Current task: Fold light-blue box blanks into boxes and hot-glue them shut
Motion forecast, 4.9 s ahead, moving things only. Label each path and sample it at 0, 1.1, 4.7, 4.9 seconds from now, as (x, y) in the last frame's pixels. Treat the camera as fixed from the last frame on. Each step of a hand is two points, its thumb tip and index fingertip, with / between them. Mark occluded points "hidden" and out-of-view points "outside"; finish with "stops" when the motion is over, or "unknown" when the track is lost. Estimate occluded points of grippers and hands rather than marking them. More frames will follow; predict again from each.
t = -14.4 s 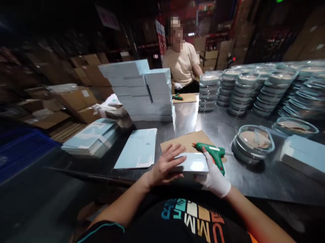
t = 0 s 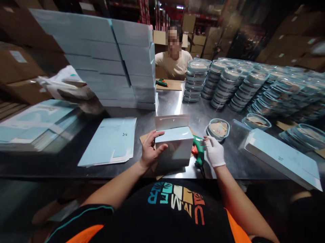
light-blue box: (174, 146) (171, 151) (161, 100) (160, 101)
left hand: (167, 144)/(163, 134) (167, 153)/(171, 147) (170, 109)/(167, 99) (167, 122)/(166, 112)
right hand: (203, 137)/(201, 137) (183, 152)/(179, 147) (217, 167)/(213, 167) (216, 165)/(213, 166)

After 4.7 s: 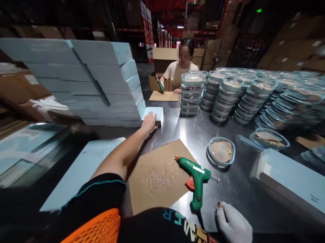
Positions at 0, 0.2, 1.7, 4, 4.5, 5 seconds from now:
green hot glue gun: (195, 175) (195, 175) (199, 176) (187, 167) stops
stack of clear lidded containers: (191, 94) (191, 94) (191, 94) (200, 107) (202, 115) (202, 115)
stack of clear lidded containers: (226, 100) (226, 100) (226, 100) (226, 100) (227, 101) (238, 115)
left hand: (163, 126)/(159, 115) (159, 142)/(158, 130) (121, 229)/(135, 205) unknown
right hand: (220, 206)/(216, 204) (219, 204)/(215, 202) (210, 196)/(210, 190) (213, 94)/(211, 94) (233, 88)/(235, 85) (253, 103)/(248, 104)

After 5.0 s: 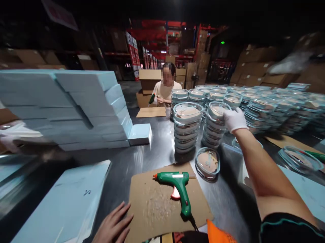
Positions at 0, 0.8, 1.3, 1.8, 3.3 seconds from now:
stack of clear lidded containers: (186, 128) (184, 133) (199, 130) stops
stack of clear lidded containers: (215, 125) (226, 133) stops
left hand: (125, 227)/(134, 214) (129, 222)/(135, 212) (130, 222)/(135, 213) outside/(121, 238) outside
right hand: (225, 114)/(222, 115) (170, 118)/(175, 109) (199, 121)/(199, 116) outside outside

